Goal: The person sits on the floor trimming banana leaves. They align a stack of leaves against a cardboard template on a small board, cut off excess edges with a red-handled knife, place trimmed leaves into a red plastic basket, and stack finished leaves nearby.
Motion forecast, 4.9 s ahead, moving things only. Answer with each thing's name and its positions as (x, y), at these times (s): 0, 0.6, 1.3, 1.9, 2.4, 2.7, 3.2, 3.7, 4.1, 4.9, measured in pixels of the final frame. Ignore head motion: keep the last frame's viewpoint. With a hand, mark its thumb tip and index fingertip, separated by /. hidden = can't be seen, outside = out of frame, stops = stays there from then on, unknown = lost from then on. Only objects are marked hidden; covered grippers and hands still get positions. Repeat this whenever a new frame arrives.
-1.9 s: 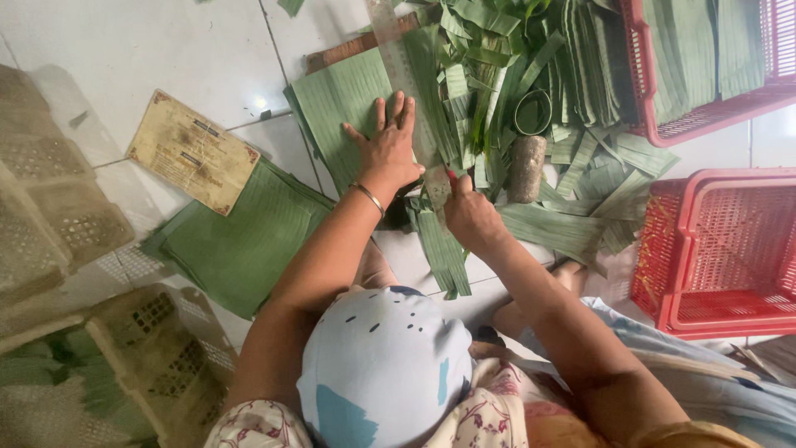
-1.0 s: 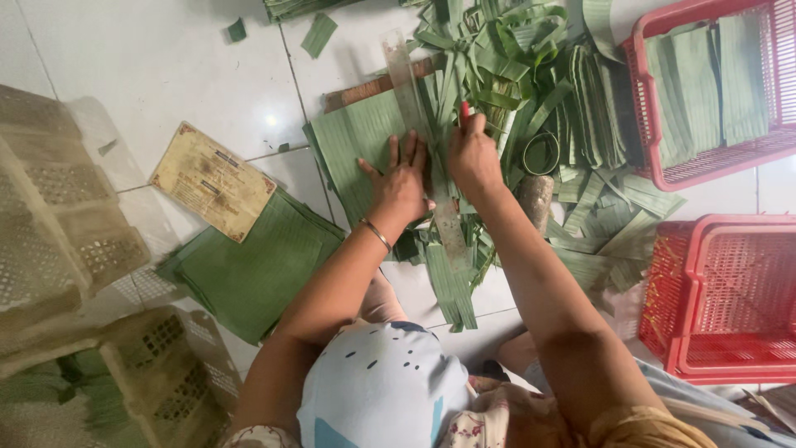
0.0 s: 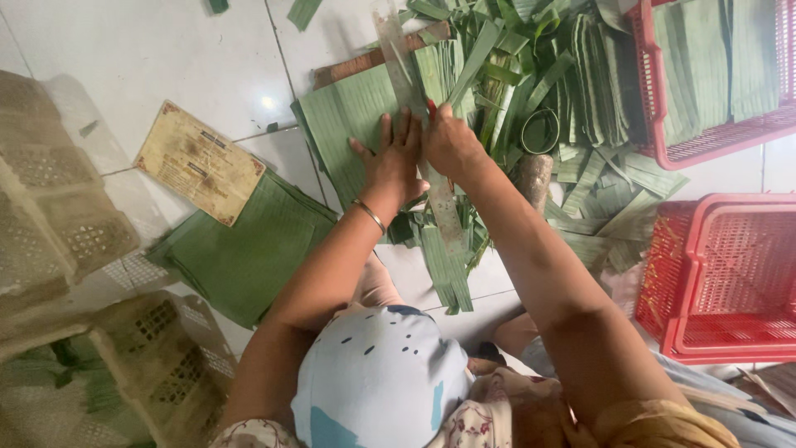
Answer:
red-handled knife: (430, 107) (470, 171) (465, 128) (452, 139) (499, 100) (499, 87) (453, 177) (426, 206) (426, 205) (471, 214)
long metal ruler: (419, 131) (422, 129) (420, 133) (418, 129) (418, 133) (417, 132) (420, 126) (388, 159) stops
bunch of banana leaf offcut strips: (440, 77) (440, 77) (456, 95) (479, 82) (508, 39) (528, 24) (502, 64) stops
left hand: (423, 187)/(417, 119) (425, 186)/(415, 114) (409, 186)/(414, 117) (410, 188)/(413, 117) (423, 190)/(412, 117) (423, 190)/(411, 117) (424, 184)/(406, 108) (369, 180)/(377, 136) (393, 197)/(378, 139) (397, 202)/(378, 138)
right hand: (428, 125)/(439, 122) (467, 195)/(481, 190) (459, 150)/(472, 147) (459, 148)/(472, 145) (489, 121)/(494, 112) (489, 106)/(503, 100) (444, 210)/(452, 195) (421, 236)/(427, 224) (419, 236)/(425, 226) (448, 228)/(457, 223)

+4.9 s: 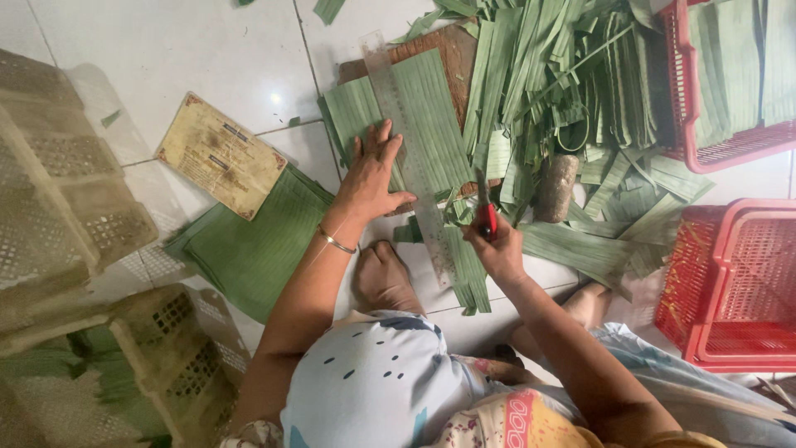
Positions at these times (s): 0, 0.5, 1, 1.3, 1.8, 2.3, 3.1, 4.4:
red-handled knife: (488, 214) (461, 221) (510, 184) (437, 121) (410, 104) (407, 97) (444, 212) (413, 102)
right hand: (464, 229)/(473, 224) (445, 246)/(452, 239) (489, 197)/(497, 194) (436, 146)/(452, 138) (405, 136)/(408, 139) (403, 117)/(417, 107) (446, 232)/(457, 220) (410, 131)/(423, 122)

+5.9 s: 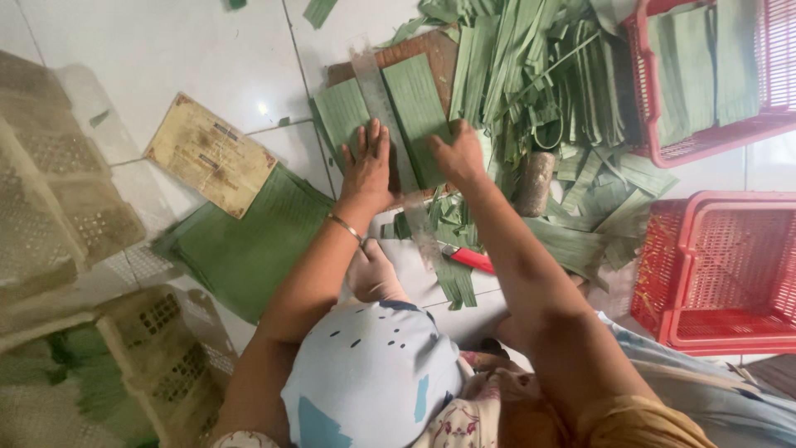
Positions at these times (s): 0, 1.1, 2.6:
long metal ruler: (396, 156) (392, 160) (315, 159)
stack of trimmed banana leaf rectangles: (419, 118) (439, 75) (720, 70)
left hand: (393, 195)/(380, 126) (394, 201)/(376, 129) (331, 221)/(310, 153)
right hand: (432, 135)/(453, 123) (447, 129)/(458, 103) (733, 80)/(733, 51)

